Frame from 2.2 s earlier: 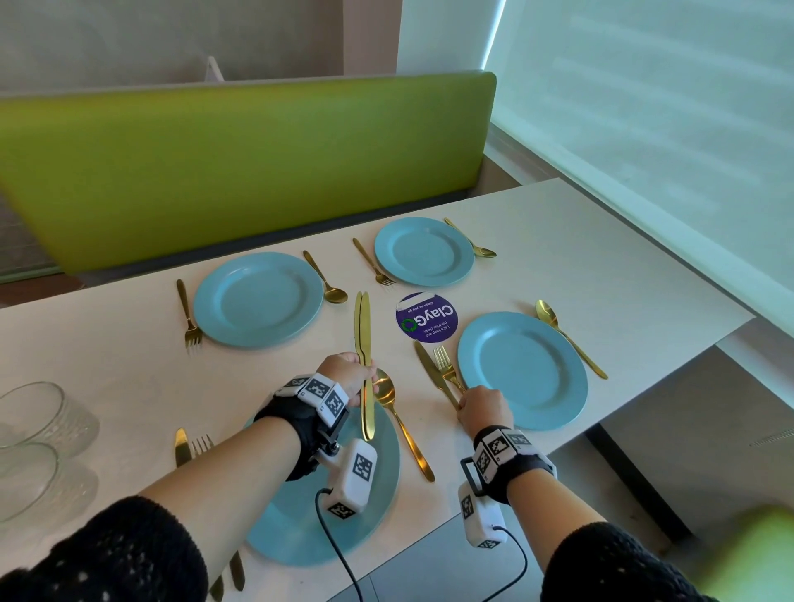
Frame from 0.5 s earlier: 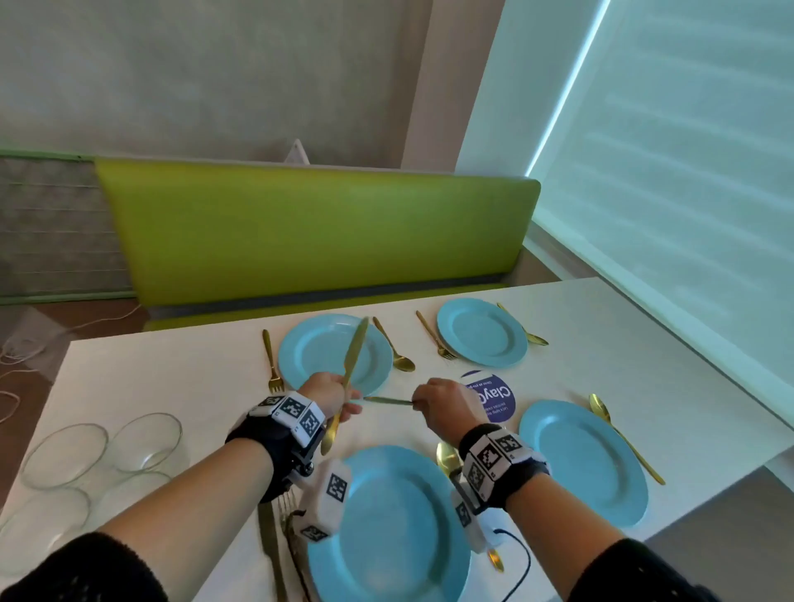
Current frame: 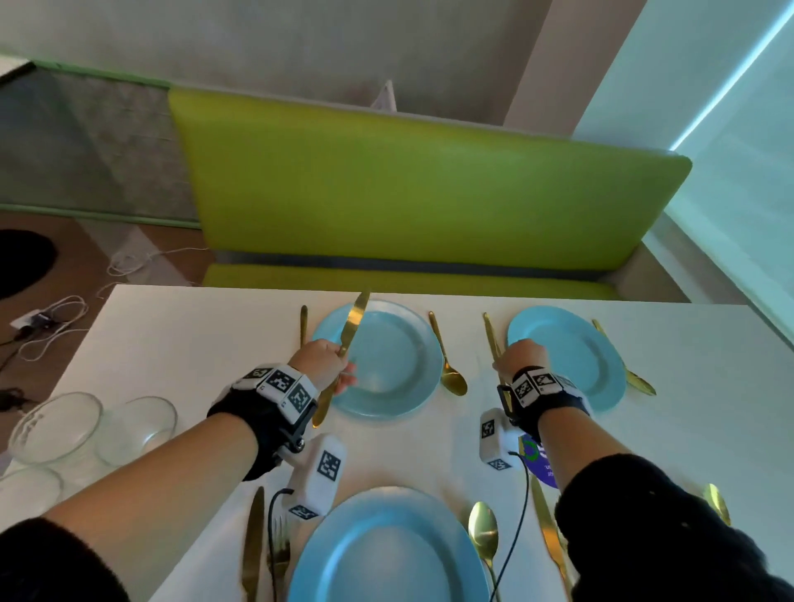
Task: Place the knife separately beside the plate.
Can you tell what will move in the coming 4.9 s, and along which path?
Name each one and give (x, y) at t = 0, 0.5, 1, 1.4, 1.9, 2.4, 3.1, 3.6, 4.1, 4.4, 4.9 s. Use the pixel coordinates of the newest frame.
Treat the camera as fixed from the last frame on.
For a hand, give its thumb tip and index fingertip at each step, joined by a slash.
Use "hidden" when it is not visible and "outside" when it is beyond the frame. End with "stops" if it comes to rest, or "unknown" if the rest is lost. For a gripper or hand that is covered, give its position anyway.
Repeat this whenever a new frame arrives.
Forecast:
gold table knife: (465, 398) (488, 367) stops
gold table knife: (341, 356) (350, 341) (358, 342) (357, 347) (339, 399) (201, 458) (273, 358) (280, 355) (285, 347) (287, 347) (290, 360)
left hand: (340, 356)/(346, 358) (353, 341)/(356, 343) (361, 340)/(365, 343) (357, 348)/(362, 351) (333, 409)/(336, 395) (185, 464)/(209, 413) (139, 307)/(127, 307) (163, 299)/(157, 299) (171, 302)/(166, 302) (167, 306)/(162, 307) (153, 316)/(148, 316)
right hand: (502, 364)/(510, 368) (487, 350)/(493, 356) (495, 340)/(497, 347) (484, 336)/(492, 341) (347, 391)/(339, 386) (202, 452)/(205, 442) (274, 362)/(289, 361) (287, 354)/(291, 358) (294, 343)/(298, 346) stops

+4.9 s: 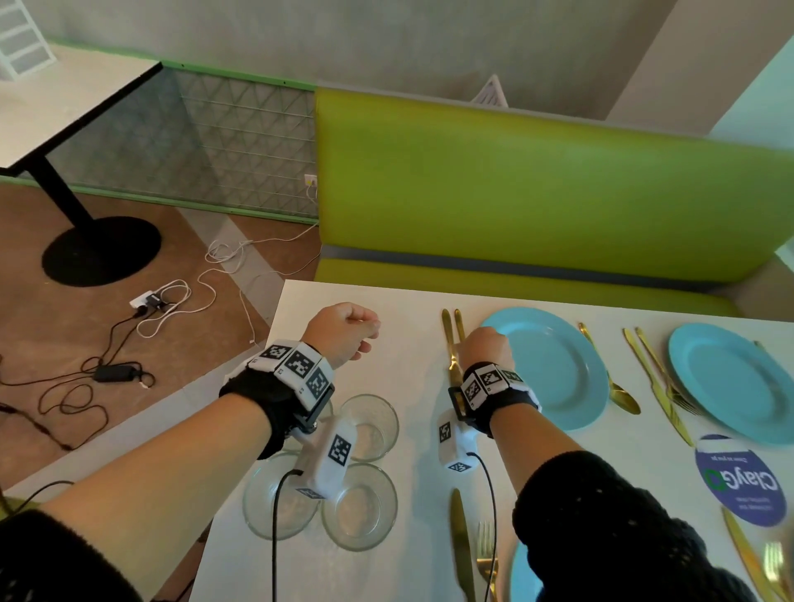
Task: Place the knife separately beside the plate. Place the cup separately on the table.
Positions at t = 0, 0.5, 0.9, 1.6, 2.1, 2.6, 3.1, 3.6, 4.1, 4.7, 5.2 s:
clear drinking glass: (280, 499) (280, 499) (280, 499) (284, 508) (416, 519) (688, 458) (762, 451) (773, 467) (774, 472) (773, 479) (773, 479)
clear drinking glass: (360, 506) (360, 506) (360, 506) (360, 511) (544, 525) outside outside outside stops
left hand: (376, 319)/(379, 320) (306, 400)/(295, 374) (247, 525)/(236, 458) (305, 548)/(272, 478) (425, 578)/(402, 486) (691, 508)/(648, 433) (779, 500)/(722, 425) (786, 512)/(736, 441) (780, 513)/(738, 446) (755, 509)/(691, 427) (574, 551)/(570, 537)
right hand: (470, 346)/(469, 353) (437, 474)/(449, 458) (363, 558)/(407, 479) (332, 545)/(383, 490) (497, 547)/(552, 507) outside outside outside outside outside (655, 530)/(701, 504)

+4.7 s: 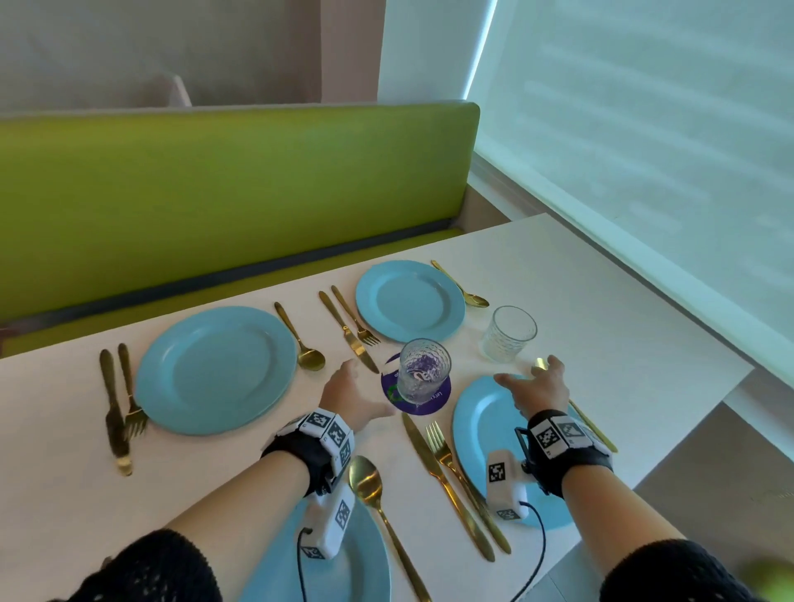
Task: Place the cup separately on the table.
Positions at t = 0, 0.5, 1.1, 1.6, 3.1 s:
clear drinking glass: outside outside outside outside (181, 455)
clear drinking glass: outside outside outside outside (337, 407)
left hand: (397, 407)/(356, 359) (190, 559)/(180, 549) outside outside (193, 500)/(170, 440)
right hand: (495, 374)/(543, 358) (270, 487)/(321, 436) outside outside (314, 430)/(369, 405)

